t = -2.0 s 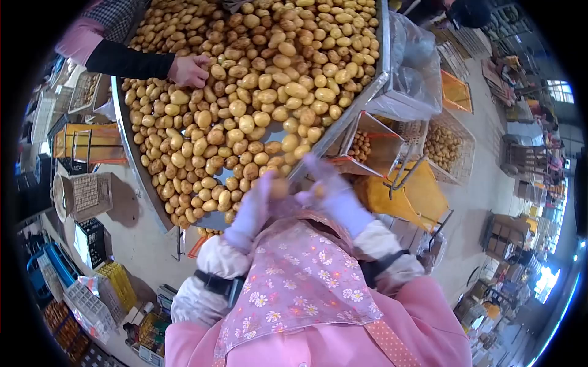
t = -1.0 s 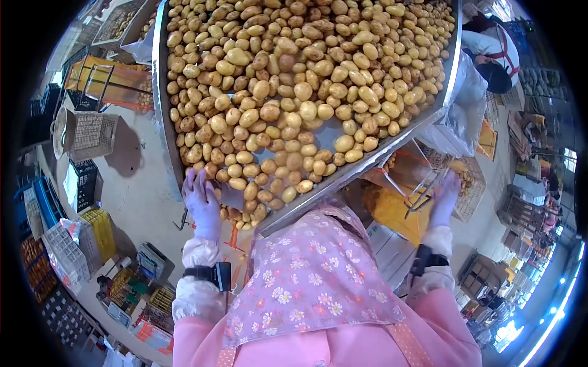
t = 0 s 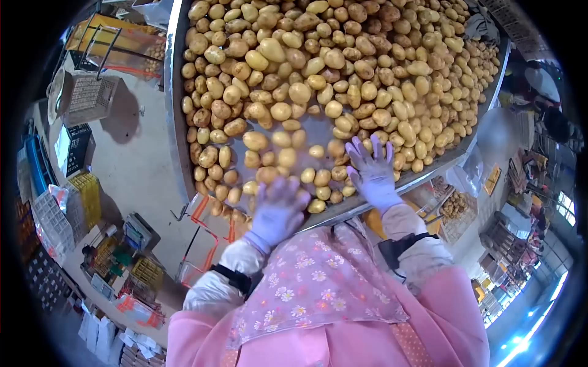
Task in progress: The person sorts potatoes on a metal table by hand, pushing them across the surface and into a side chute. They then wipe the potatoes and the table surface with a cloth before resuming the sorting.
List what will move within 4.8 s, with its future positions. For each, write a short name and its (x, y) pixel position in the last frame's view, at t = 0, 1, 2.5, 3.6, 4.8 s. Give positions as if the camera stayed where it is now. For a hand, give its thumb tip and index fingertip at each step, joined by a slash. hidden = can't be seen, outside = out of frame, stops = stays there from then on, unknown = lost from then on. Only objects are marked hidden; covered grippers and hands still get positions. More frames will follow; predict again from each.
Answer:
left hand: (291, 209)/(295, 188) (326, 199)/(329, 177) (299, 158)/(300, 147) (247, 160)/(255, 156) (302, 207)/(312, 187)
right hand: (340, 175)/(341, 152) (342, 194)/(340, 177) (327, 179)/(328, 169) (363, 187)/(365, 170) (347, 193)/(357, 170)

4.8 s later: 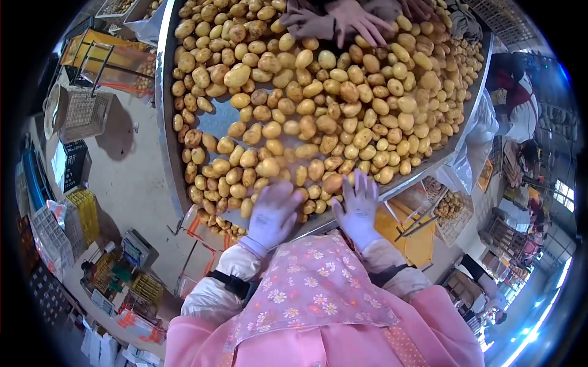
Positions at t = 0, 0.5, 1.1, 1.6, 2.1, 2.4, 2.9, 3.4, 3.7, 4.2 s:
left hand: (291, 216)/(301, 196) (259, 204)/(259, 191) (237, 180)/(237, 166) (305, 219)/(309, 199) (259, 211)/(245, 191) (264, 207)/(250, 192) (242, 182)/(237, 167) (281, 217)/(283, 197) (253, 191)/(250, 179) (290, 174)/(302, 156)
right hand: (336, 200)/(344, 177) (296, 155)/(294, 152) (403, 204)/(411, 194) (453, 224)/(463, 215) (304, 187)/(309, 159) (299, 196)/(287, 176) (379, 177)/(375, 166) (309, 200)/(310, 184) (300, 144)/(297, 131) (354, 186)/(351, 179)

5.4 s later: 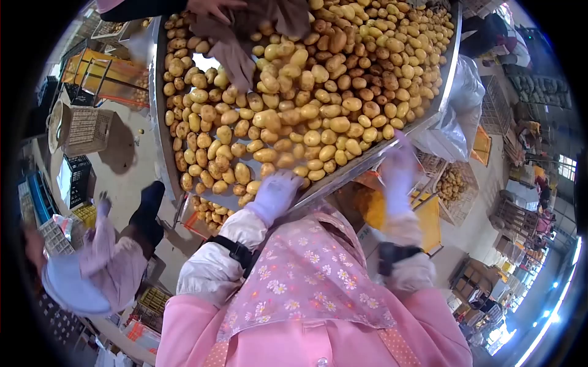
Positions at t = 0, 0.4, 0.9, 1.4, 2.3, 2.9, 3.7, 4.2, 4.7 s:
left hand: (293, 192)/(300, 183) (236, 216)/(241, 200) (227, 210)/(213, 199) (256, 222)/(256, 210) (287, 170)/(293, 167) (300, 207)/(307, 187) (268, 174)/(269, 154) (283, 192)/(289, 174) (300, 190)/(303, 181)
right hand: (389, 150)/(397, 136) (285, 156)/(277, 140) (300, 165)/(290, 145) (285, 192)/(274, 184) (292, 187)/(286, 159) (395, 158)/(398, 145) (306, 144)/(302, 139) (409, 170)/(411, 158) (295, 144)/(289, 136)

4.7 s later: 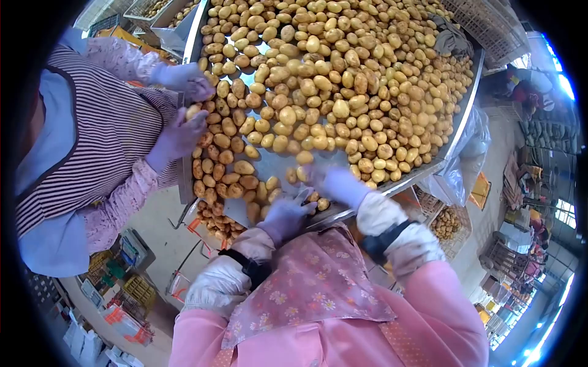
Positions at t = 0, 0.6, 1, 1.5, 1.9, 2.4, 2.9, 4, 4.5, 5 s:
metal stand with orange mesh bag: (188, 275) (188, 275) (188, 275) (188, 275) (188, 275) (188, 275) (188, 275) (188, 275) (188, 275) (202, 299)
left hand: (308, 216)/(312, 208) (279, 204)/(282, 191) (311, 207)/(314, 189) (291, 219)/(294, 199) (224, 208)/(225, 193) (243, 164)/(242, 145) (284, 195)/(281, 185) (249, 261)/(241, 249) (253, 305)/(256, 301) (235, 298)/(230, 303)
right hand: (312, 174)/(306, 165) (317, 205)/(313, 184) (386, 199)/(389, 188) (397, 167)/(403, 152) (295, 156)/(292, 147) (359, 164)/(359, 156) (332, 177)/(344, 156) (346, 187)/(351, 165) (253, 252)/(239, 239) (255, 247)/(246, 235)

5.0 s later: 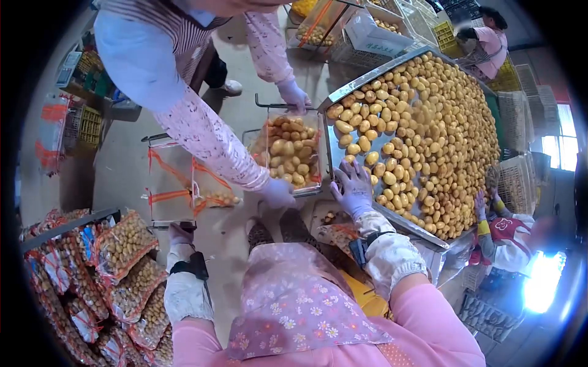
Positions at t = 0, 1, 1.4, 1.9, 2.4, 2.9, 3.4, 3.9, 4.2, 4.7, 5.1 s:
metal stand with orange mesh bag: (184, 183) (234, 177) (283, 152) (291, 150) (311, 124) stops
left hand: (192, 224)/(181, 224) (269, 211)/(265, 207) (303, 196)/(303, 192) (318, 191)/(315, 193) (361, 173)/(366, 159) (391, 106)/(394, 96) (362, 175)/(372, 166) (376, 135)/(379, 127) (403, 142)/(407, 139) (387, 153)/(392, 148) (378, 129)/(376, 129)
right hand: (334, 185)/(336, 171) (333, 196)/(331, 172) (374, 188)/(370, 167) (414, 191)/(417, 177) (391, 177)/(405, 171) (413, 127)/(421, 123) (414, 202)/(422, 193) (385, 157)/(381, 152) (404, 179)/(400, 171) (384, 179)/(383, 174) (409, 174)/(412, 169)

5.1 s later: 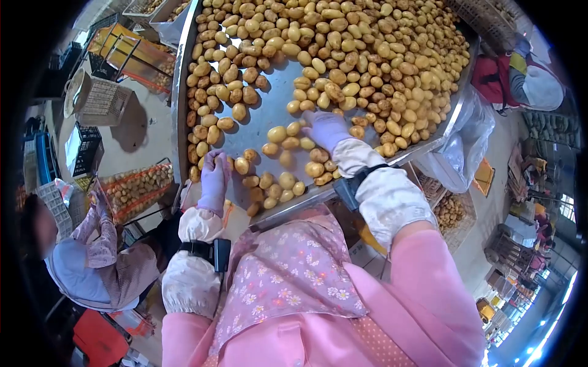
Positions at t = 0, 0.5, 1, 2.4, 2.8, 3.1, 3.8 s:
handful of small potatoes: (308, 123) (369, 193) hidden hidden hidden hidden hidden
left hand: (222, 154)/(224, 152) (315, 205)/(321, 179) (249, 142)/(247, 125) (263, 137)/(265, 116) (228, 148)/(228, 142) (280, 180)/(285, 173) (328, 149)/(336, 148)
right hand: (305, 130)/(307, 119) (378, 177)/(366, 173) (352, 129)/(363, 112) (338, 104)/(360, 89) (352, 170)/(350, 155) (296, 133)/(291, 126) (365, 149)/(370, 134)

